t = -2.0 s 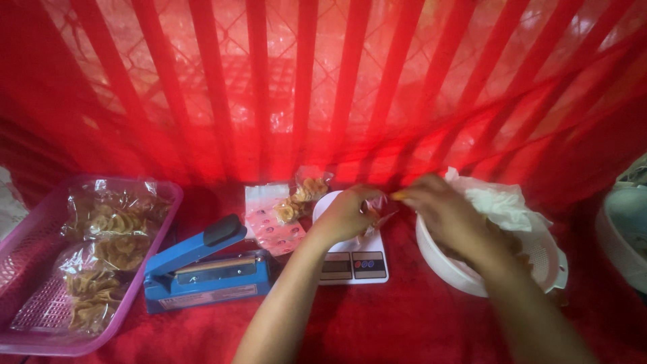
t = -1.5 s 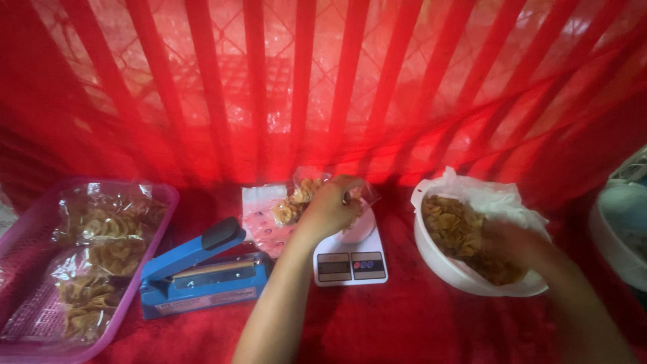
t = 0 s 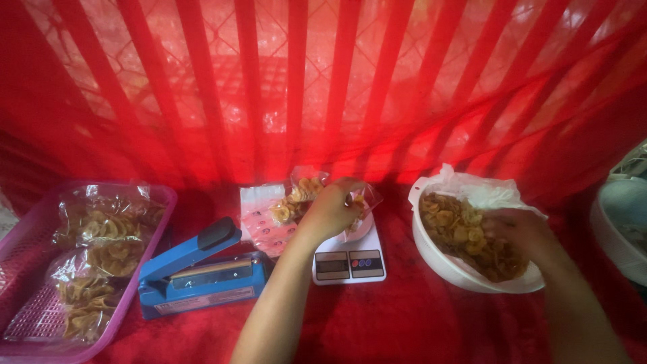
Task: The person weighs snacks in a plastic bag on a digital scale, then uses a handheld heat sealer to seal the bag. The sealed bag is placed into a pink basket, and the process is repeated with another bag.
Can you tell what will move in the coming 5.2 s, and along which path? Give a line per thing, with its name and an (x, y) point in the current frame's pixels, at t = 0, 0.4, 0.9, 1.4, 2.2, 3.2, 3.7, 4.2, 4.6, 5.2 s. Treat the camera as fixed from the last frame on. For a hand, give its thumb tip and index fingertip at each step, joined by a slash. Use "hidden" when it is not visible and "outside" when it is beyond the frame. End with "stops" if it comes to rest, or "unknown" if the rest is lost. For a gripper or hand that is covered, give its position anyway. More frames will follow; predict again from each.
clear plastic bag of chips: (360, 205) (360, 205) (362, 212) (364, 217) (360, 210) (364, 215) (352, 195) (344, 210) (347, 213) (353, 206)
pinch of golden chips: hidden hidden (461, 210) (367, 210) hidden hidden hidden hidden hidden hidden
pinch of golden chips: hidden hidden hidden hidden (476, 229) (365, 209) hidden hidden hidden hidden
left hand: (358, 209)/(367, 187) (361, 208)/(366, 190) (362, 215)/(370, 192) (362, 219)/(376, 195) (359, 216)/(368, 189) (361, 219)/(373, 198) (347, 196)/(355, 191) (336, 220)/(351, 222) (343, 213)/(344, 218) (347, 211)/(351, 207)
right hand: (487, 225)/(484, 221) (501, 240)/(492, 242) (474, 211)/(469, 206) (394, 212)/(372, 204) (481, 230)/(480, 223) (389, 209)/(369, 204) (371, 204)/(360, 198) (389, 232)/(388, 225) (485, 226)/(487, 215) (480, 247)/(481, 238)

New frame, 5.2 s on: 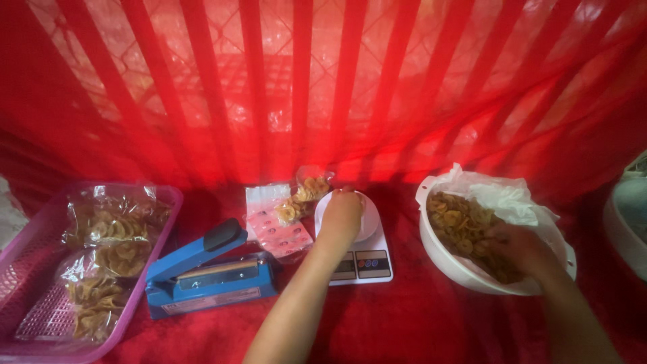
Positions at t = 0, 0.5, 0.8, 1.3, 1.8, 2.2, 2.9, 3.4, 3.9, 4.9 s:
clear plastic bag of chips: (360, 204) (358, 200) (360, 201) (365, 208) (356, 216) (348, 203) (353, 223) (359, 231) (357, 229) (359, 222)
pinch of golden chips: hidden hidden hidden (458, 200) (360, 203) hidden hidden hidden hidden hidden
left hand: (353, 209)/(358, 205) (356, 200)/(364, 180) (353, 199)/(364, 181) (358, 205)/(369, 186) (352, 210)/(363, 197) (346, 203)/(359, 189) (346, 221)/(350, 220) (361, 221)/(350, 223) (352, 235)/(354, 233) (351, 221)/(351, 221)
right hand: (489, 246)/(491, 237) (498, 232)/(490, 228) (494, 223)/(493, 212) (474, 203)/(478, 196) (366, 204)/(368, 198) (362, 206)/(347, 196) (496, 180)/(498, 165) (505, 210)/(502, 199) (484, 212)/(472, 200) (357, 236)/(361, 225)

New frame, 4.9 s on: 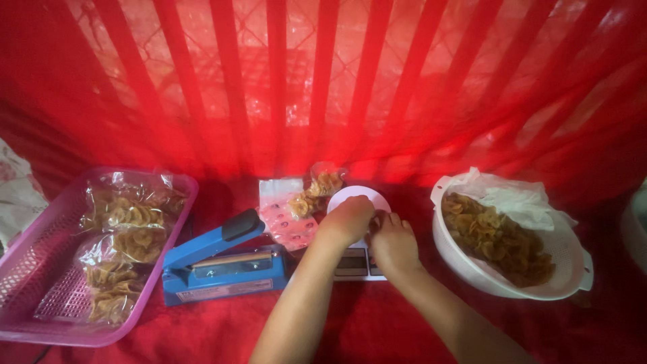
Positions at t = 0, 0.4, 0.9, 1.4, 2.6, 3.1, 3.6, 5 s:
left hand: (365, 221)/(365, 221) (364, 217)/(369, 212) (369, 227)/(368, 224) (369, 232)/(367, 227) (365, 226)/(366, 225) (356, 219)/(357, 218) (367, 230)/(368, 224) (346, 199)/(346, 195)
right hand: (371, 236)/(375, 226) (376, 224)/(377, 218) (499, 204)/(506, 200) (524, 214)/(517, 208) (455, 215)/(452, 211) (368, 237)/(367, 221) (410, 233)/(415, 232) (385, 216)/(397, 217)

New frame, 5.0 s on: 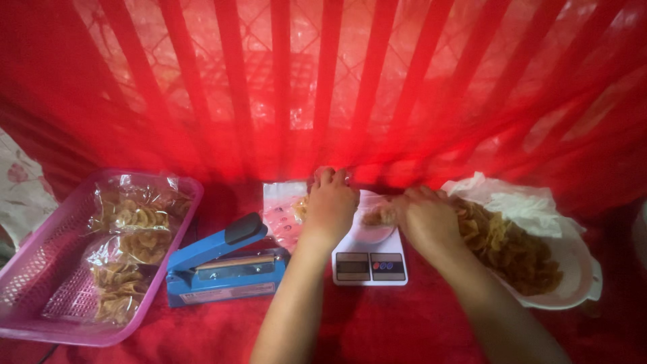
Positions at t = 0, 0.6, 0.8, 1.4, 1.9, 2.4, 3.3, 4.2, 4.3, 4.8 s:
clear plastic bag of chips: (373, 214) (373, 223) (378, 205) (375, 185) (371, 190) (399, 179) (396, 177) (412, 183) (414, 184) (398, 188)
left hand: (349, 203)/(349, 199) (360, 211)/(354, 204) (363, 202)/(364, 194) (356, 162)/(343, 139) (359, 169)/(366, 170) (400, 188)/(398, 176) (397, 191)/(402, 176) (400, 189)/(405, 173) (400, 195)/(403, 179) (385, 177)/(388, 178)
right hand: (388, 221)/(400, 221) (398, 216)/(401, 214) (398, 208)/(401, 202) (398, 172)/(388, 173) (391, 181)/(385, 182) (420, 166)/(416, 161) (420, 173)/(417, 163) (429, 169)/(424, 163) (427, 168)/(422, 162) (415, 172)/(411, 168)

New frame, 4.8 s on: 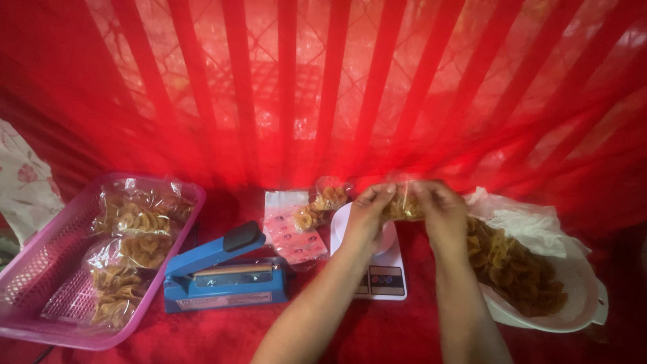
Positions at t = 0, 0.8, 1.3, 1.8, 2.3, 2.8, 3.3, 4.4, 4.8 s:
clear plastic bag of chips: (403, 200) (401, 198) (397, 195) (391, 196) (421, 194) (405, 202) (409, 197) (390, 202) (392, 198)
left hand: (390, 189)/(393, 191) (406, 205)/(405, 194) (385, 191)/(384, 184) (375, 181)/(382, 181) (397, 195)/(399, 192) (386, 183)/(393, 184) (370, 177)/(378, 178) stops
right hand: (420, 185)/(416, 181) (424, 184)/(422, 177) (420, 183)/(412, 183) (415, 186)/(408, 183) (445, 178)/(438, 177) (427, 184)/(421, 180) (438, 180)/(432, 177) (411, 192)/(408, 185) (414, 189)/(410, 183)

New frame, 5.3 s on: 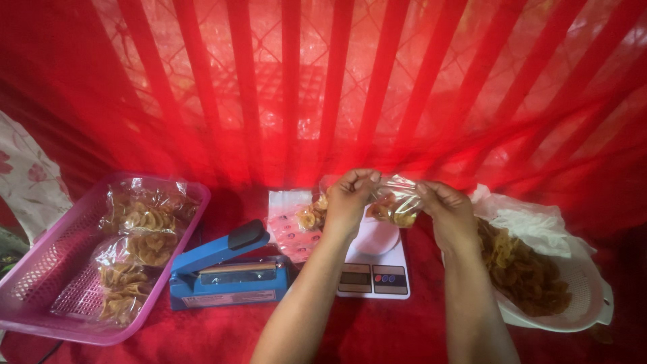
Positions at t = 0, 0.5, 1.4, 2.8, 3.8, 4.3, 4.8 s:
clear plastic bag of chips: (394, 202) (399, 207) (396, 209) (388, 205) (238, 283) (233, 283) (238, 289)
left hand: (374, 176)/(378, 174) (384, 186)/(387, 182) (383, 178)/(386, 178) (381, 180)/(386, 181) (233, 296)/(231, 281) (226, 287)/(220, 271) (226, 287)/(215, 276)
right hand: (422, 187)/(415, 184) (427, 187)/(419, 184) (423, 189)/(418, 182) (421, 191)/(412, 187) (246, 269)/(233, 261) (250, 282)/(232, 276) (256, 302)/(233, 281)

